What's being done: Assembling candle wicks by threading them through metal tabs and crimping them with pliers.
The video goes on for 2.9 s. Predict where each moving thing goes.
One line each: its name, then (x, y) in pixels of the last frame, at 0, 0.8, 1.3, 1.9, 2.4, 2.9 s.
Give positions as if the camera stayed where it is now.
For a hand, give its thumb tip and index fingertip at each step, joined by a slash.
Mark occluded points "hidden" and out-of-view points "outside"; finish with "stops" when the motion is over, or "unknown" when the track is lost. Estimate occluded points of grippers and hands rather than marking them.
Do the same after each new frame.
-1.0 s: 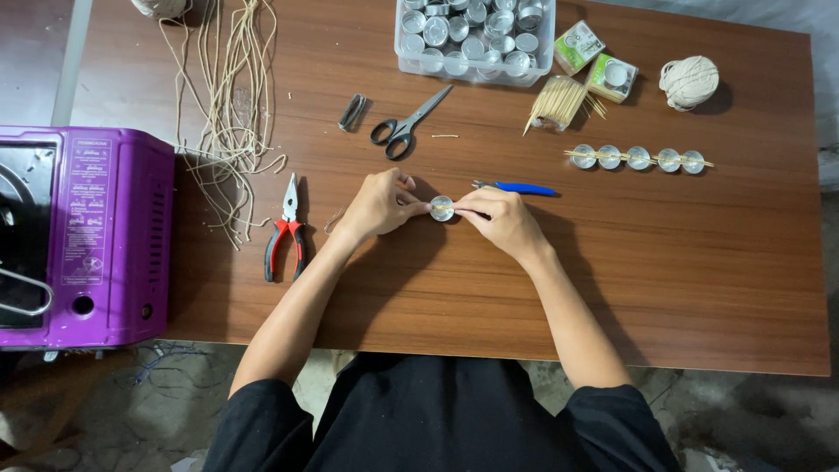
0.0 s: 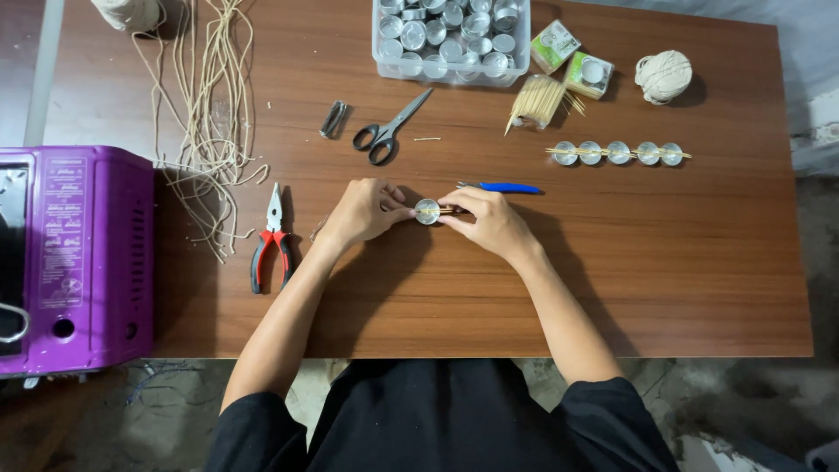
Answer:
small metal tealight cup with wick and toothpick holder: (427, 211) (429, 211) (440, 212) (637, 192) (676, 185) (677, 175)
right hand: (441, 218)/(438, 204) (433, 229)/(439, 200) (444, 226)/(449, 200) (635, 207)/(646, 182) (674, 203)/(684, 177) (676, 191)/(680, 168)

